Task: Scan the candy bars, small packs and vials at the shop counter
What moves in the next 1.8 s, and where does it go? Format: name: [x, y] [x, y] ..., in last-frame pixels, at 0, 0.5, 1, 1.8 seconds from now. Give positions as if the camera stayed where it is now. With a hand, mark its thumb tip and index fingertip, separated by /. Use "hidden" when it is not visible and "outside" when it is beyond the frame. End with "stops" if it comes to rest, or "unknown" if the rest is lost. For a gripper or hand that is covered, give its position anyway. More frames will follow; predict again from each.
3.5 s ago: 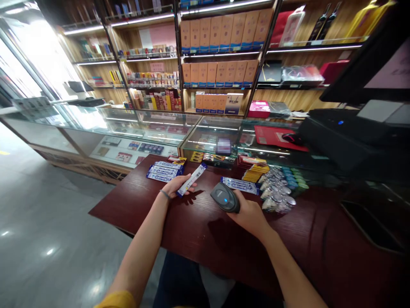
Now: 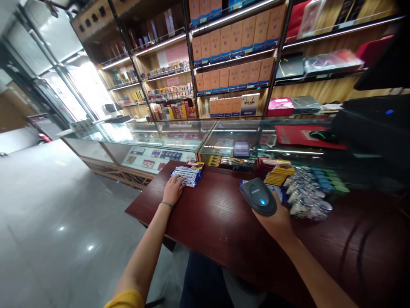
black handheld barcode scanner: [259, 197] hidden hidden [245, 202]
blue and white candy bar: [184, 182] [184, 184] [192, 173] [210, 178]
left hand: [183, 185]/[186, 179] [183, 185]/[184, 183] [189, 171]/[193, 174] [210, 179]/[213, 178]

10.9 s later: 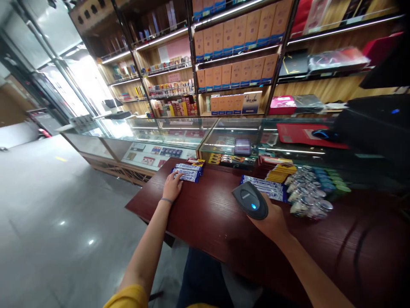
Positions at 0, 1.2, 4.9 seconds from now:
black handheld barcode scanner: [251, 201] [251, 198] [285, 192]
blue and white candy bar: [185, 177] [201, 173] hidden
left hand: [181, 181]/[184, 175] [200, 169]/[203, 170] [194, 174]/[197, 169]
right hand: [249, 207]/[250, 198] [251, 207]/[253, 191] [269, 195]/[281, 187]

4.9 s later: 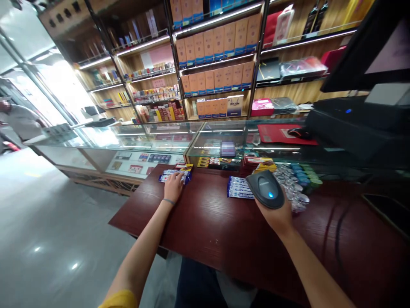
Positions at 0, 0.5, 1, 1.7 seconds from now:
black handheld barcode scanner: [267, 190] [256, 194] [245, 197] [238, 199]
blue and white candy bar: [173, 180] [175, 180] [176, 180] [197, 178]
left hand: [182, 180]/[185, 174] [173, 182]/[177, 177] [174, 179]/[177, 176] [196, 179]/[198, 178]

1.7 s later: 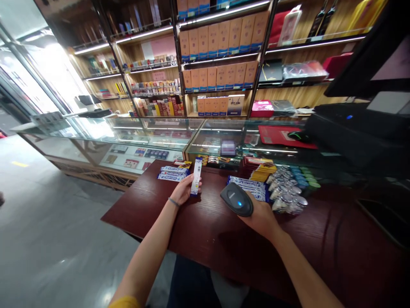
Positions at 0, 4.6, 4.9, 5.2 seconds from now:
black handheld barcode scanner: [237, 199] hidden [234, 203] [230, 205]
blue and white candy bar: [170, 177] [176, 174] [181, 179] [181, 177]
left hand: [195, 177]/[197, 176] [175, 174]/[177, 173] [181, 179]/[183, 175] [181, 179]/[182, 174]

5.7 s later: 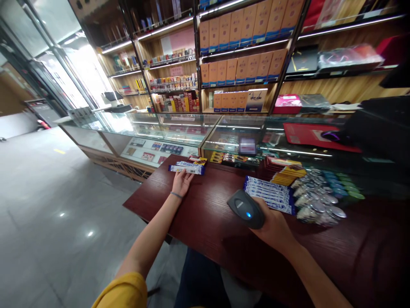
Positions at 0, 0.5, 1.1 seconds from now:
left hand: [187, 169]/[183, 169] [184, 168]/[183, 168] [190, 166]/[193, 160]
right hand: [251, 219]/[247, 201] [251, 224]/[243, 208] unknown

